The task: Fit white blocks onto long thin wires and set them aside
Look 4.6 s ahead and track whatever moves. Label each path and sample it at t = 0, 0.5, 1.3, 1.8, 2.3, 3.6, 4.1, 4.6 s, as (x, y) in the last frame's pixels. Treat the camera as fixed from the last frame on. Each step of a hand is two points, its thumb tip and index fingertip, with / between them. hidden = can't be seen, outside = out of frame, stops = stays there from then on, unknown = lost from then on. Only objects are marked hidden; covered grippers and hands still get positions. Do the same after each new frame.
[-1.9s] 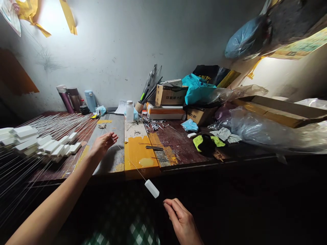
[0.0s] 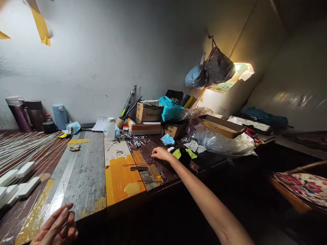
white block on a long thin wire: hidden hidden (98, 208) (100, 209) (100, 205) (110, 201) (136, 225) outside

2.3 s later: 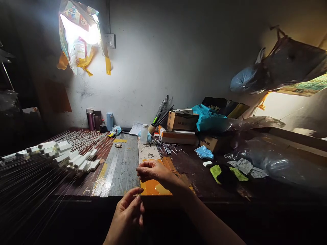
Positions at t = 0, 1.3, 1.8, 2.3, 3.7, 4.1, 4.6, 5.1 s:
white block on a long thin wire: (140, 189) (147, 189) (167, 215) (166, 240) (136, 225) (139, 231) stops
flat black blade tool: (172, 174) (172, 174) (172, 174) hidden (152, 196) (155, 194) (159, 193) (152, 208)
left hand: (140, 195)/(142, 190) (147, 190)/(148, 191) outside/(166, 231) (163, 226)/(165, 221) (138, 227)/(142, 222) (138, 232)/(141, 226) (132, 238)/(131, 244) (133, 238)/outside
right hand: (138, 169)/(139, 172) (144, 179)/(145, 182) (160, 161)/(160, 164) (158, 169)/(156, 171) (165, 204)/(161, 204) (164, 202)/(161, 200) (167, 203)/(168, 206) (165, 216)/(162, 217)

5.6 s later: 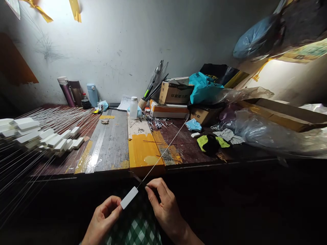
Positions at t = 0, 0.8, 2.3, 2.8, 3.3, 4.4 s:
white block on a long thin wire: (129, 197) (128, 199) hidden (110, 236) (88, 192) (89, 172)
flat black blade tool: (138, 180) (131, 184) (162, 147) stops
right hand: (150, 189)/(147, 191) (144, 195)/(140, 199) (146, 204)/(144, 215) (143, 166)/(140, 179) (103, 157)/(100, 154) (93, 160)/(89, 157)

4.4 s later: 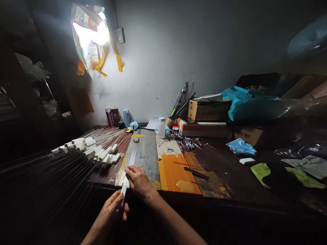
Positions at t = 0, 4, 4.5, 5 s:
white block on a long thin wire: (125, 189) (178, 226) (168, 196) (199, 228)
left hand: (125, 192)/(128, 193) (179, 228)/(184, 226) (170, 195)/(173, 192) (202, 227)/(204, 226)
right hand: (128, 177)/(125, 174) outside outside outside

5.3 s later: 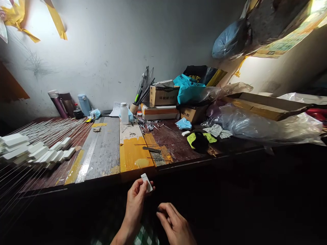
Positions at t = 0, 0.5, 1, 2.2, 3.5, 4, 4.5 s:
white block on a long thin wire: (147, 183) (147, 182) (145, 183) (148, 186) (145, 183) (140, 180) (147, 184)
left hand: (148, 181)/(150, 182) (148, 179)/(150, 183) (146, 180)/(148, 185) (149, 181)/(150, 188) (147, 178)/(149, 185) (142, 176)/(145, 181) (148, 181)/(149, 183)
right hand: (159, 212)/(157, 213) (158, 208)/(156, 210) (156, 208)/(155, 214) (160, 207)/(160, 218) (157, 204)/(158, 215) unknown

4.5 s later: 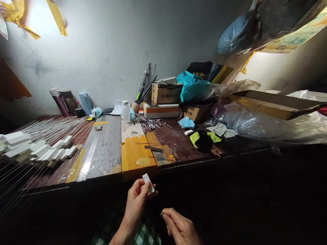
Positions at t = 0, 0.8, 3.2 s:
right hand: (163, 213)/(160, 222) (157, 196)/(156, 207) (162, 215)/(161, 227)

